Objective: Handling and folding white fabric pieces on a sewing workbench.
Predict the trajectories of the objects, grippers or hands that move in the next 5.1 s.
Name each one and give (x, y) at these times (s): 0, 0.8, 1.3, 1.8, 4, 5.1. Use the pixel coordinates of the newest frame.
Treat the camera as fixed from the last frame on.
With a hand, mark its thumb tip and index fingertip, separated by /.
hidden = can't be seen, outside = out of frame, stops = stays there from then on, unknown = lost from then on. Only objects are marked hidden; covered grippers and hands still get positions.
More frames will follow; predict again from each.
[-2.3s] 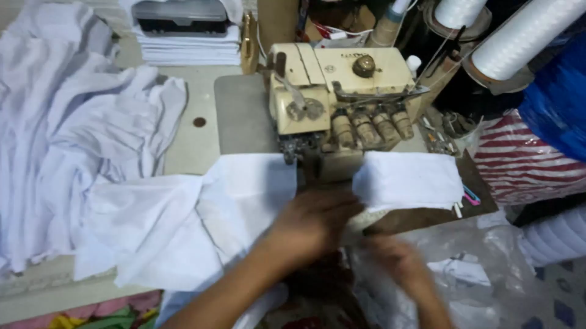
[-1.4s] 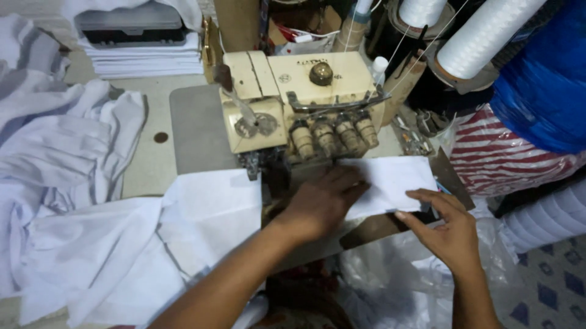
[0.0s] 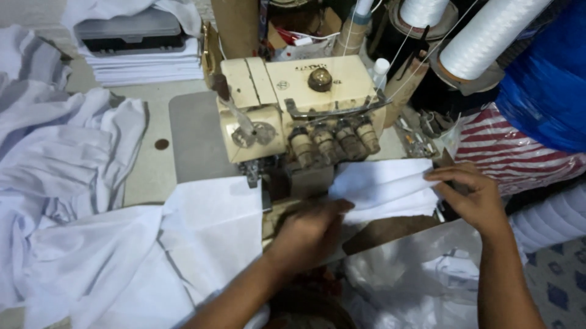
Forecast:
white garment: (156, 260) (156, 260) (156, 260) (139, 279) (138, 295) (152, 232)
white fabric cuff strip: (386, 192) (362, 220) (243, 249) (241, 265) (233, 300) (230, 202)
left hand: (338, 221)/(348, 208) (328, 249)/(344, 224) (246, 199)/(241, 172) (262, 238)/(255, 195) (246, 272)/(257, 244) (232, 264)/(240, 253)
right hand: (435, 184)/(430, 178) (388, 225)/(385, 221) (252, 297)/(254, 275) (254, 313)/(259, 309) outside (274, 239)/(260, 238)

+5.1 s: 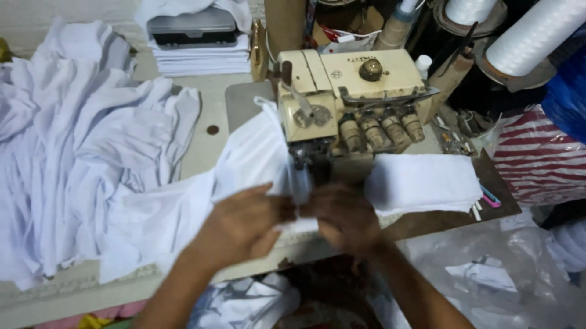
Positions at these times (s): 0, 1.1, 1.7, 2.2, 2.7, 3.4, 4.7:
white garment: (215, 196) (221, 238) (179, 270) (228, 269) (232, 257) (226, 260) (234, 233)
left hand: (286, 227)/(290, 220) (316, 212)/(329, 174) (61, 303)/(44, 240) (250, 220)/(246, 220) (261, 181)/(252, 134) (283, 193)/(284, 168) (391, 215)/(400, 206)
right hand: (316, 215)/(304, 213) (294, 268)/(291, 231) (338, 251)/(348, 230) (267, 211)/(263, 198) (269, 316)/(276, 303) (283, 313)/(288, 305) (480, 199)/(472, 192)

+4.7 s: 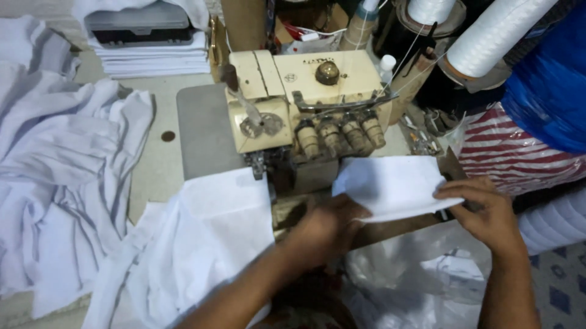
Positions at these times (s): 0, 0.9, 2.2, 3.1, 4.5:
white garment: (192, 251) (192, 251) (174, 262) (192, 254) (165, 277)
white fabric cuff strip: (394, 194) (389, 191) (257, 246) (259, 241) (247, 274)
left hand: (359, 223)/(368, 214) (364, 194)/(360, 188) (276, 223)/(268, 182) (253, 324)/(266, 314) (252, 249)/(258, 227)
right hand: (447, 202)/(439, 194) (431, 192)/(431, 184) (263, 301)/(271, 293) (292, 286)/(297, 275) outside

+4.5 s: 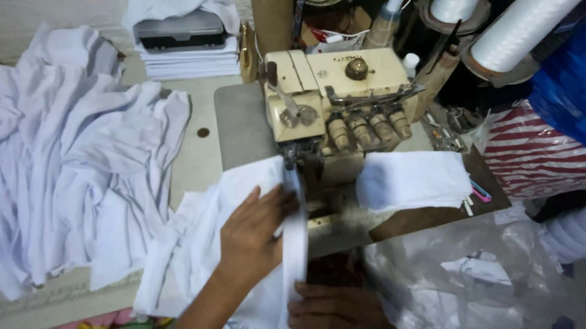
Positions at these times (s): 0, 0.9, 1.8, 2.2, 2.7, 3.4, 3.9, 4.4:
white garment: (215, 242) (232, 195) (233, 209) (250, 237) (251, 296) hidden hidden hidden
white fabric cuff strip: (294, 233) (294, 180) hidden hidden hidden hidden hidden hidden
white garment: hidden hidden hidden hidden (89, 187) (232, 288) (152, 245) (213, 254)
left hand: (291, 220)/(295, 202) (300, 265)/(314, 226) (246, 187)/(252, 179) (345, 226)/(350, 190) (90, 172)/(67, 137) (182, 316)/(169, 287) (82, 312)/(84, 306) (186, 268)/(187, 232)
right hand: outside/(293, 320) (320, 248)/(306, 244) (375, 233)/(371, 231) (341, 251)/(347, 214) (221, 290)/(206, 279) (215, 274)/(221, 257) (156, 209)/(140, 171) (251, 275)/(253, 235)

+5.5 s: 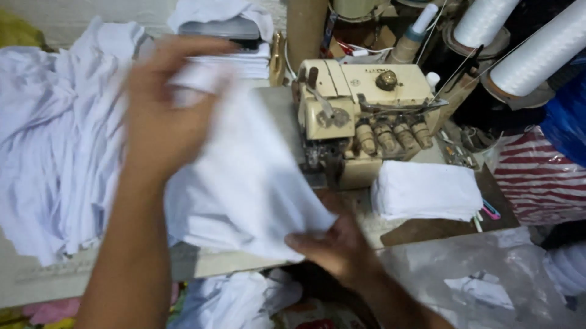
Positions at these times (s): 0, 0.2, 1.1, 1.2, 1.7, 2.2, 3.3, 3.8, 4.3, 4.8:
white garment: (243, 178) (252, 211) (228, 214) (228, 214) (228, 214) (228, 214) (228, 214) (228, 214) (228, 214) (233, 224)
white fabric cuff strip: (428, 190) (428, 190) (428, 190) (428, 190) (423, 191) (426, 191) (427, 192) (425, 199) (308, 223) (305, 236)
left hand: (223, 86)/(221, 62) (281, 161)/(274, 119) (342, 212)/(352, 197) (370, 224)/(384, 207) (390, 203)/(397, 189) (398, 199)/(405, 179) (389, 205)/(403, 193) (384, 206)/(408, 190) (311, 177)/(318, 153) (308, 199)/(316, 178)
right hand: (289, 243)/(297, 218) (285, 275)/(283, 269) (340, 283)/(336, 281) (384, 257)/(382, 255) (453, 209)/(453, 197) (444, 207)/(453, 196) (475, 189)/(472, 182) (452, 215)/(462, 196) (324, 278)/(329, 260) (305, 293)/(304, 281)

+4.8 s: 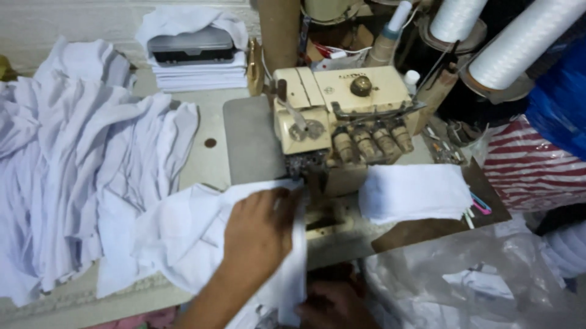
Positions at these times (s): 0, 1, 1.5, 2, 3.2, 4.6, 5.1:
white garment: (220, 242) (229, 234) (235, 237) (237, 232) (235, 216) (229, 264) (237, 264)
white fabric cuff strip: (295, 249) (291, 246) (296, 250) (300, 260) (302, 216) hidden hidden
left hand: (291, 214)/(298, 192) (277, 306)/(300, 291) (297, 326)/(313, 310) (280, 258)/(289, 240) (296, 286)/(317, 251) (297, 244)/(301, 219) (177, 286)/(188, 293)
right hand: (299, 307)/(298, 294) (305, 280)/(310, 261) (327, 301)/(336, 286) (315, 311)/(304, 306) (324, 277)/(312, 277) (352, 263)/(347, 256) (273, 289)/(267, 268)

